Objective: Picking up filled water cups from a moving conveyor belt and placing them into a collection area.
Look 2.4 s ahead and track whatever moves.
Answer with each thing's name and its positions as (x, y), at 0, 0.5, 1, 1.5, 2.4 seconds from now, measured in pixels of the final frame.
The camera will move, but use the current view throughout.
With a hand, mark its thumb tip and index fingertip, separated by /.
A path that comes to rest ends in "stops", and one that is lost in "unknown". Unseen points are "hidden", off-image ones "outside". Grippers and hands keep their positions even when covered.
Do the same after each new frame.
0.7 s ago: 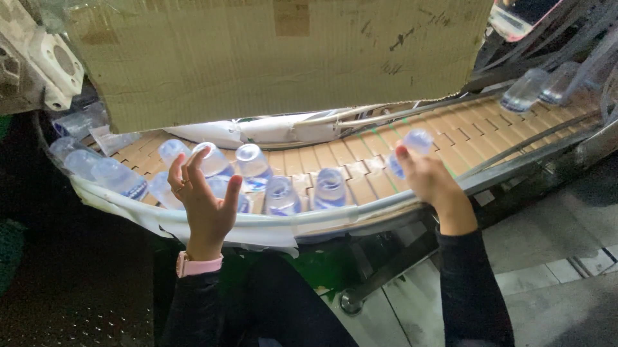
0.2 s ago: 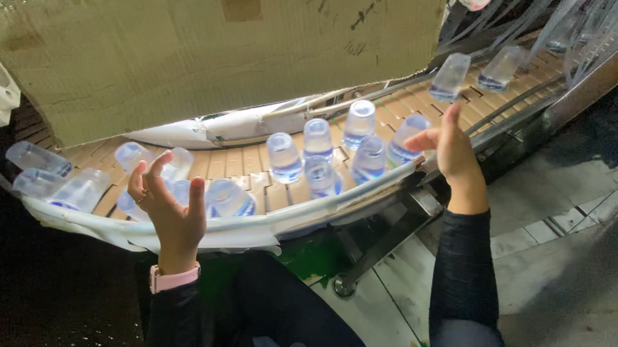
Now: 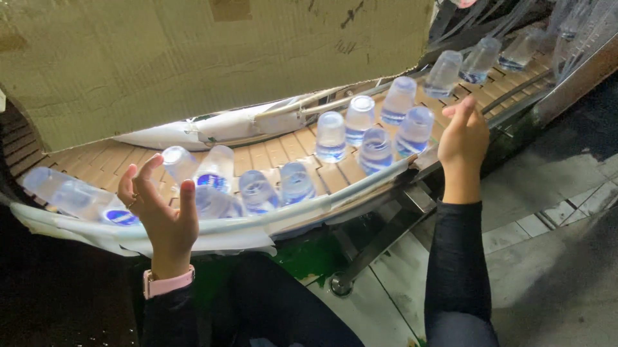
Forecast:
left hand: (193, 187)/(160, 160) (192, 185)/(166, 162) (201, 181)/(187, 165) (192, 182)/(185, 170) (189, 185)/(197, 174)
right hand: (467, 100)/(442, 114) (478, 95)/(470, 84) (443, 88)/(428, 84) (346, 122)/(338, 119) (324, 138)/(330, 118)

